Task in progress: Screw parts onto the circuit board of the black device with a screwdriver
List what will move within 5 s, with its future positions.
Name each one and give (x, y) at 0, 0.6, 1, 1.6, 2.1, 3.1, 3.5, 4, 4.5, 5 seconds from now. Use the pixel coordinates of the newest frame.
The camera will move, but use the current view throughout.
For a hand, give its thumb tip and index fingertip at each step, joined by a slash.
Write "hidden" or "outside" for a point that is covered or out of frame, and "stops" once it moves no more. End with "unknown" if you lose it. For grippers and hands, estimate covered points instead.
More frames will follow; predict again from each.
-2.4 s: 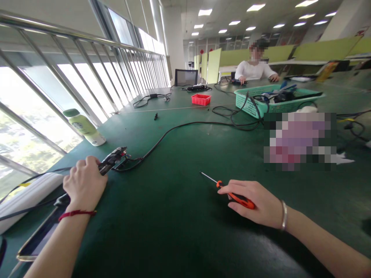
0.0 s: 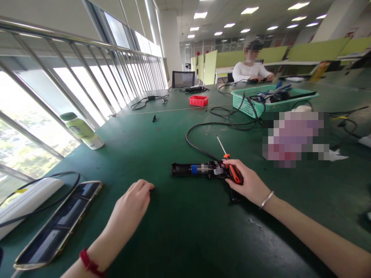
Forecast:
orange and black screwdriver: (230, 166) (215, 159) (213, 156) (212, 157) (210, 159) stops
black corded device with open casing: (199, 170) (192, 162) (191, 157) stops
left hand: (148, 191)/(153, 189) (191, 187)/(197, 189) (190, 179)/(193, 181) (195, 162)/(199, 161) (193, 163)/(198, 163) (184, 194)/(193, 192) (193, 179)/(197, 180) (200, 169)/(202, 170) (198, 169)/(202, 170) (193, 167)/(197, 164)
right hand: (228, 179)/(224, 165) (212, 169)/(210, 163) (209, 167)/(210, 161) (210, 166)/(208, 162) (209, 169)/(205, 164) (208, 172)/(206, 161) (207, 175)/(205, 162) (207, 174)/(205, 162) (207, 174)/(204, 162) (209, 169)/(206, 159)

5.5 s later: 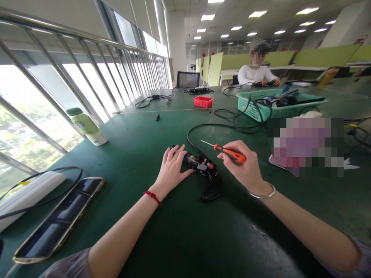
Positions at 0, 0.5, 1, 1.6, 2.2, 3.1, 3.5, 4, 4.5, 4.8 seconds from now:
orange and black screwdriver: (228, 152) (235, 153) (234, 154) (235, 155) (226, 145) (231, 162) (228, 157) (227, 157) (226, 154) (228, 156)
left hand: (193, 170)/(188, 154) (196, 173)/(184, 162) stops
right hand: (224, 157)/(226, 151) (234, 154)/(233, 156) (233, 155)/(233, 157) (235, 156)/(235, 159) (223, 144)/(225, 143) (227, 165)/(244, 164) (232, 163)/(236, 160) (235, 160)/(230, 160) (233, 159)/(225, 147) (227, 158)/(233, 149)

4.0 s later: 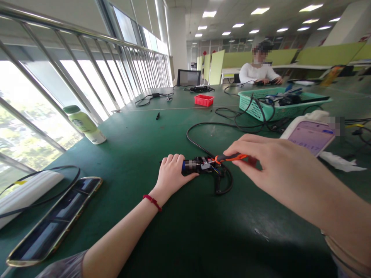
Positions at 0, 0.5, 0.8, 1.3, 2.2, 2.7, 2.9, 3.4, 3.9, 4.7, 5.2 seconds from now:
right hand: (238, 161)/(233, 161) (236, 160)/(228, 148) (229, 159)/(236, 149) (231, 166)/(250, 166) (228, 159)/(247, 163) (229, 161)/(243, 163) (235, 161)/(234, 159) (237, 163)/(238, 162) (239, 161)/(239, 161) (232, 163)/(240, 163) (232, 169)/(240, 167)

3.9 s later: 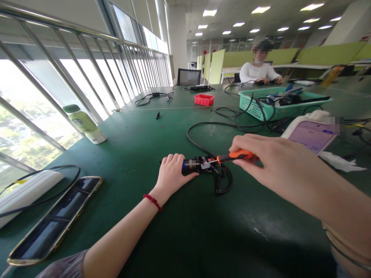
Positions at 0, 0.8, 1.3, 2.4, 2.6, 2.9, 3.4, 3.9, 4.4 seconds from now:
right hand: (239, 161)/(239, 161) (233, 163)/(241, 163) (232, 169)/(240, 167) (228, 164)/(227, 161) (231, 160)/(238, 156) (227, 161)/(247, 165) (229, 161)/(247, 165) (231, 163)/(244, 166) (227, 159)/(242, 163)

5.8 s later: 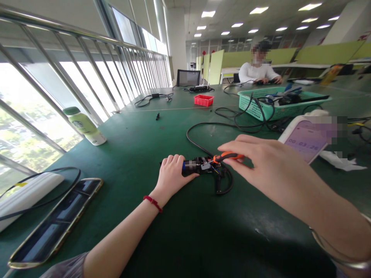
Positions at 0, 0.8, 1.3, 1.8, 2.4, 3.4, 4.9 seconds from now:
right hand: (230, 159)/(224, 158) (228, 160)/(236, 158) (226, 162)/(237, 162) (227, 163)/(239, 166) (233, 161)/(235, 162) (234, 162)/(236, 164) (227, 165)/(233, 162)

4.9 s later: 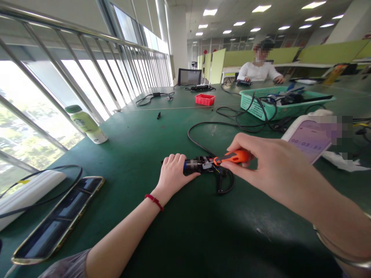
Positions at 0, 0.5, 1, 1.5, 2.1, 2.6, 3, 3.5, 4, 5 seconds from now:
right hand: (229, 164)/(235, 161) (230, 164)/(232, 161) (231, 159)/(228, 158) (232, 159)/(224, 155) (231, 153)/(233, 147) (233, 162)/(232, 150) (230, 161)/(231, 148) (232, 166)/(244, 162) (234, 165)/(245, 164) (234, 163)/(239, 162)

